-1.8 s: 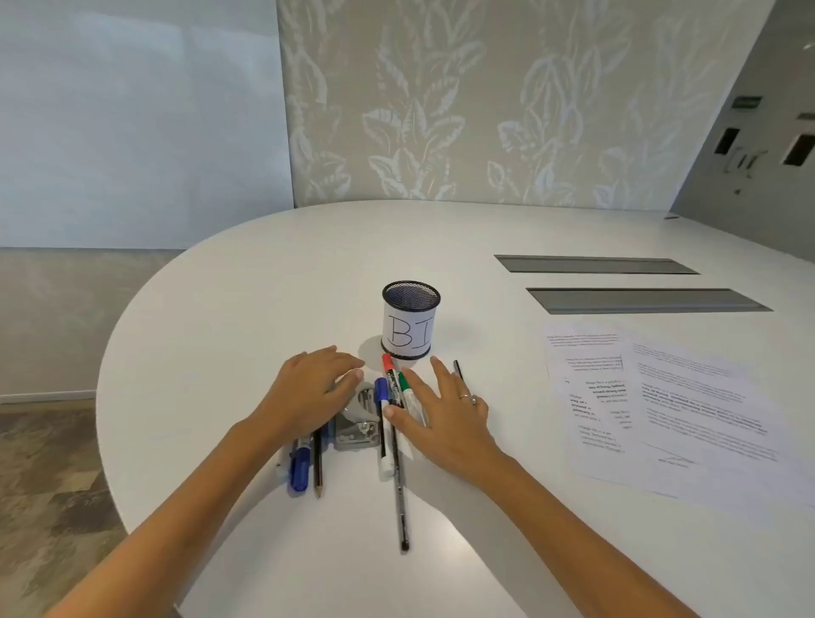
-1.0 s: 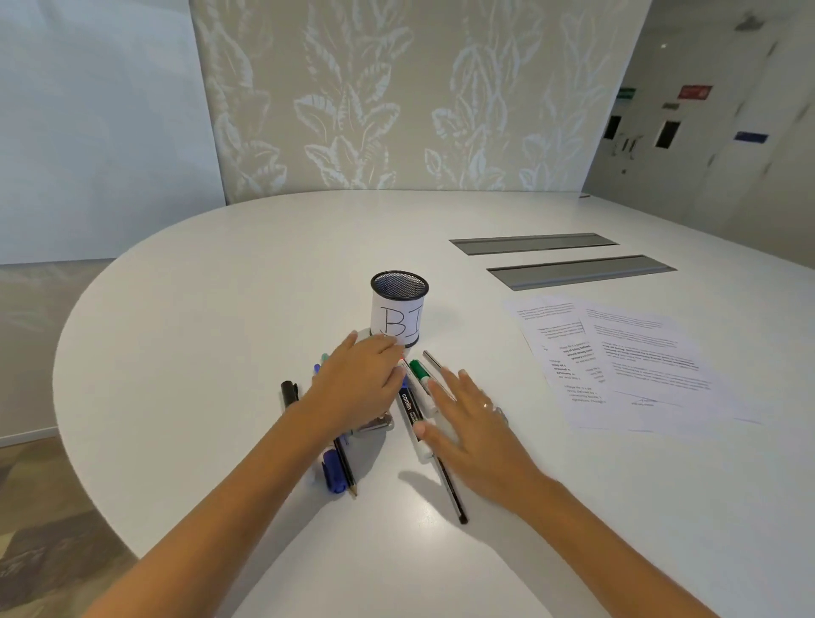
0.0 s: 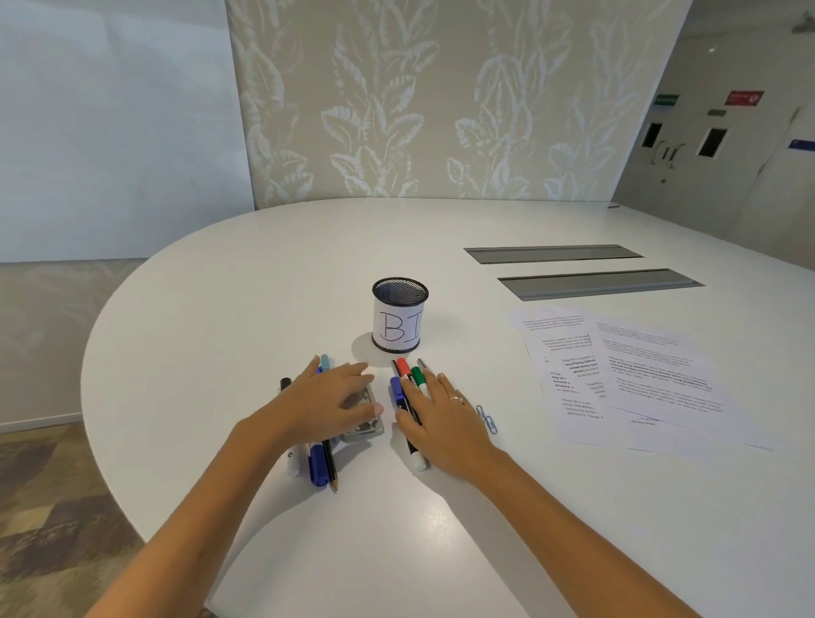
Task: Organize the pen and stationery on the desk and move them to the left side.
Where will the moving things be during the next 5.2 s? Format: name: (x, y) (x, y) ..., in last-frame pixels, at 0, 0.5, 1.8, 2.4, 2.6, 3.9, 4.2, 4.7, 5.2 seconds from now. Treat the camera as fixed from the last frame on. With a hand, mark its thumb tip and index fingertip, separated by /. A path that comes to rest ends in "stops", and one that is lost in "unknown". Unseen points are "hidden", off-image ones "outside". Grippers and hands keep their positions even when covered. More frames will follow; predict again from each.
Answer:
bunch of pens and markers: (379, 420) (403, 431) (366, 430) (331, 402) (339, 405) (362, 403) (360, 403) (346, 404) (347, 404)
grey metal hole puncher: (362, 415) (379, 399) (458, 388) stops
blue paper clips: (486, 419) (486, 419) (486, 419) (486, 419) (486, 419) (469, 430) hidden hidden hidden
left hand: (382, 401)/(377, 372) (382, 386)/(386, 368) (332, 381)/(320, 354) (328, 386)/(323, 357) (339, 383)/(339, 358) (336, 393)/(339, 367) (328, 407)/(327, 386) (325, 396)/(323, 372) (330, 384)/(326, 361)
right hand: (399, 409)/(405, 372) (435, 450)/(431, 402) (390, 458)/(392, 409) (342, 380)/(347, 357) (353, 383)/(356, 358) (449, 461)/(459, 427) (404, 429)/(426, 399) (357, 406)/(386, 378) (366, 396)/(383, 377)

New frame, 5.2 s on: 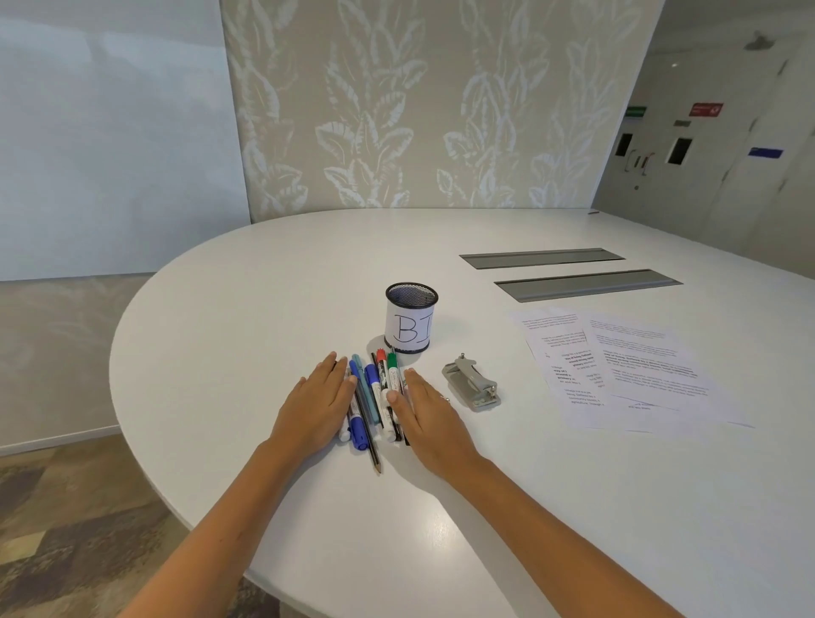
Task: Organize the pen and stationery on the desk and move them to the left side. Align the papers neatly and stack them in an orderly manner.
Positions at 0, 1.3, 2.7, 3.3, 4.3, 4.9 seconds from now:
grey metal hole puncher: (471, 382) (523, 358) (538, 361) stops
stack of printed paper sheets: (624, 370) (624, 370) (618, 374) (626, 372) (592, 360) (588, 362)
left hand: (357, 381)/(347, 362) (521, 349)/(525, 358) (600, 376)/(572, 351) stops
right hand: (392, 391)/(403, 374) (504, 364)/(499, 339) (647, 358)/(655, 349) (664, 366)/(689, 359) (616, 335)/(624, 333) (618, 347)/(630, 338)

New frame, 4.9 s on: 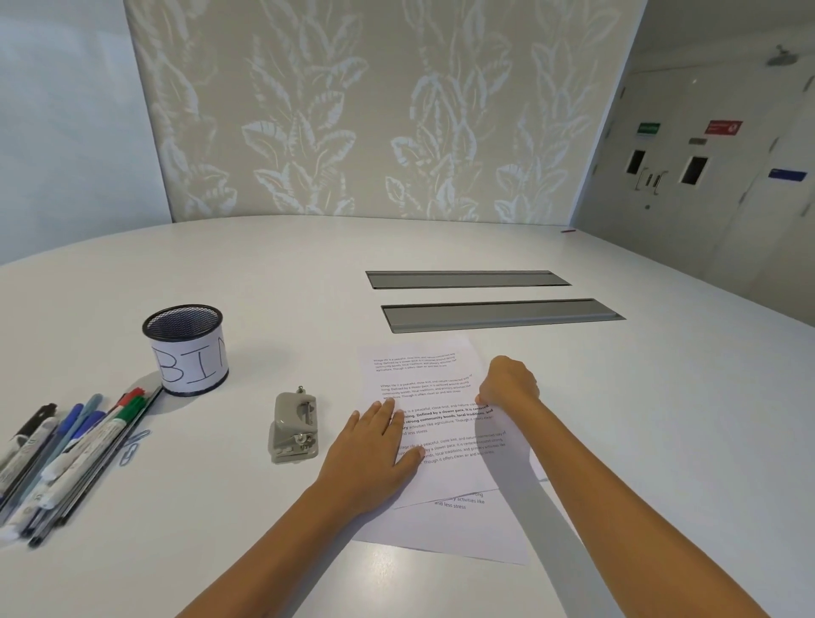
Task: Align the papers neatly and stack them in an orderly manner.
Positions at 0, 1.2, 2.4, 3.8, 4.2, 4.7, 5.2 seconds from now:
stack of printed paper sheets: (439, 418) (395, 384) (426, 428) (455, 364) (463, 339) (467, 343) (472, 303)
left hand: (418, 444)/(399, 401) (350, 358)/(360, 345) (379, 407)/(385, 395) (395, 337)/(403, 330) (394, 339)/(397, 331) (400, 350)/(404, 339) (435, 244)/(413, 167)
right hand: (480, 401)/(494, 390) (484, 381)/(487, 399) (571, 372)/(573, 378) (504, 354)/(500, 345) (502, 356)/(498, 350) (499, 367)/(496, 362) (528, 308)/(526, 306)

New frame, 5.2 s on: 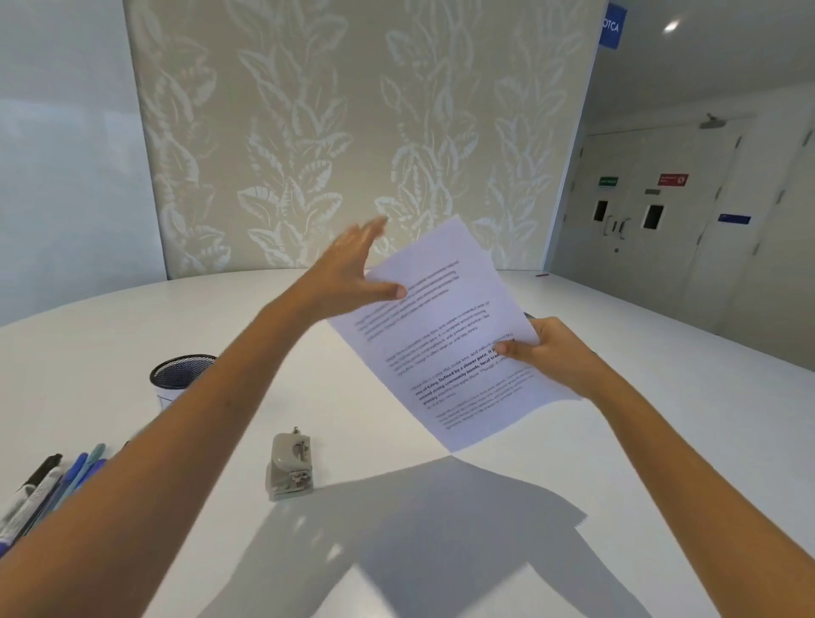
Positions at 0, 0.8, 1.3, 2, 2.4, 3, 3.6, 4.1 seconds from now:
stack of printed paper sheets: (446, 342) (455, 336) (453, 395) (451, 395) (468, 339) (446, 299) (455, 300) (442, 339)
left hand: (412, 294)/(392, 232) (379, 320)/(385, 317) (397, 397)/(395, 387) (383, 388)/(383, 383) (403, 317)/(358, 253) (400, 299)/(410, 295) (415, 316)/(421, 312) (404, 350)/(408, 347)
right hand: (495, 344)/(493, 343) (535, 339)/(528, 322) (509, 416)/(509, 406) (513, 413)/(520, 405) (536, 337)/(538, 330) (568, 265)/(561, 244) (493, 309)/(489, 300) (475, 355)/(476, 349)

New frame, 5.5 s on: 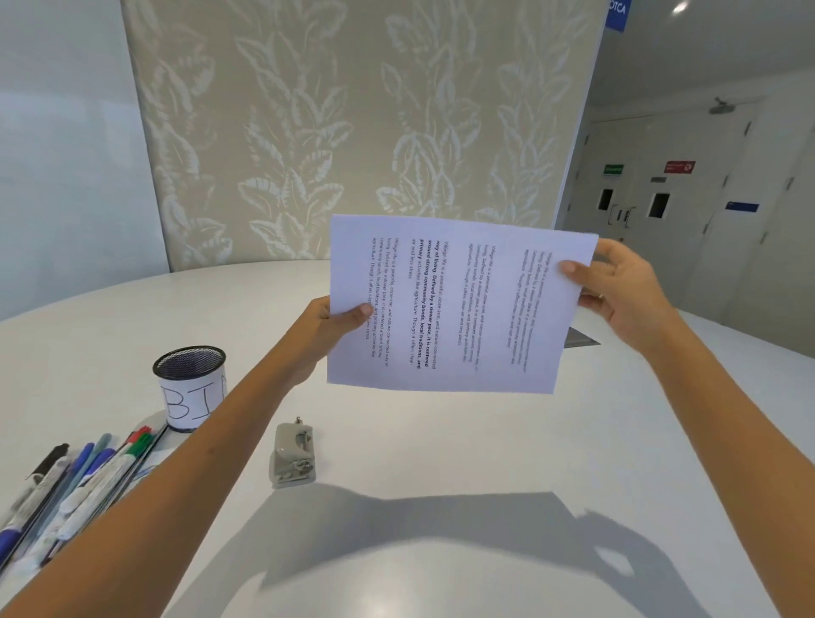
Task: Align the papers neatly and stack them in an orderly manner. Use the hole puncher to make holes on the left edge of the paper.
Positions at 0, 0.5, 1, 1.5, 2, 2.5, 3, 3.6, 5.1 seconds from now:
grey metal hole puncher: (294, 452) (294, 452) (294, 452) (294, 452) (294, 452) (294, 452) (294, 452) (271, 458) (286, 448)
stack of printed paper sheets: (455, 306) (453, 345) (454, 376) (457, 343) (446, 322) (441, 336) (414, 394) (398, 444) (382, 451)
left hand: (375, 307)/(384, 301) (391, 352)/(393, 347) (391, 376)/(395, 370) (388, 316)/(337, 265) (405, 303)/(397, 311) (384, 334)/(391, 330) (305, 392)/(301, 385) (294, 428)/(285, 445) (306, 418)/(289, 427)
right hand: (565, 265)/(569, 245) (515, 355)/(520, 344) (503, 391)/(510, 383) (515, 355)/(520, 340) (521, 299)/(527, 300) (503, 328)/(496, 323) (461, 389)/(455, 387) (441, 429)/(434, 424) (425, 428)/(418, 425)

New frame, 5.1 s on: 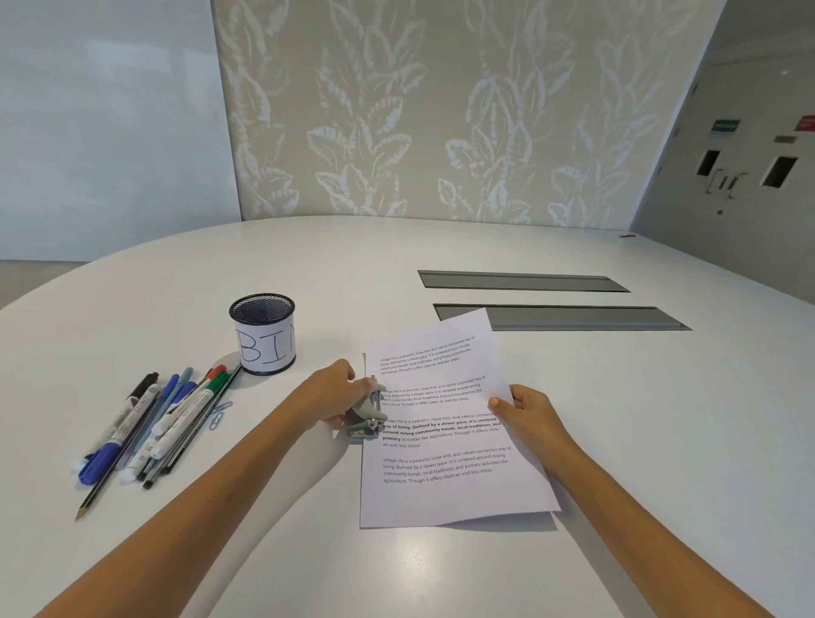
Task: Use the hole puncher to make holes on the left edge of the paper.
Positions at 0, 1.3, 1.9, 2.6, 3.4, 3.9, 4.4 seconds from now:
grey metal hole puncher: (363, 410) (364, 420) (366, 422) (364, 422) (363, 415) (336, 411) (344, 421)
stack of printed paper sheets: (443, 418) (443, 425) (441, 423) (439, 422) (441, 423) (456, 418) (476, 381)
left hand: (369, 375)/(352, 382) (387, 368)/(373, 340) (377, 379)/(361, 338) (378, 379)/(366, 345) (378, 385)/(367, 368) (354, 383)/(351, 366) (409, 324)/(378, 303)
right hand: (490, 401)/(483, 397) (484, 403)/(481, 405) (486, 403)/(483, 408) (484, 403)/(479, 405) (483, 404)/(478, 405) (497, 406)/(495, 409) (532, 367)/(525, 359)

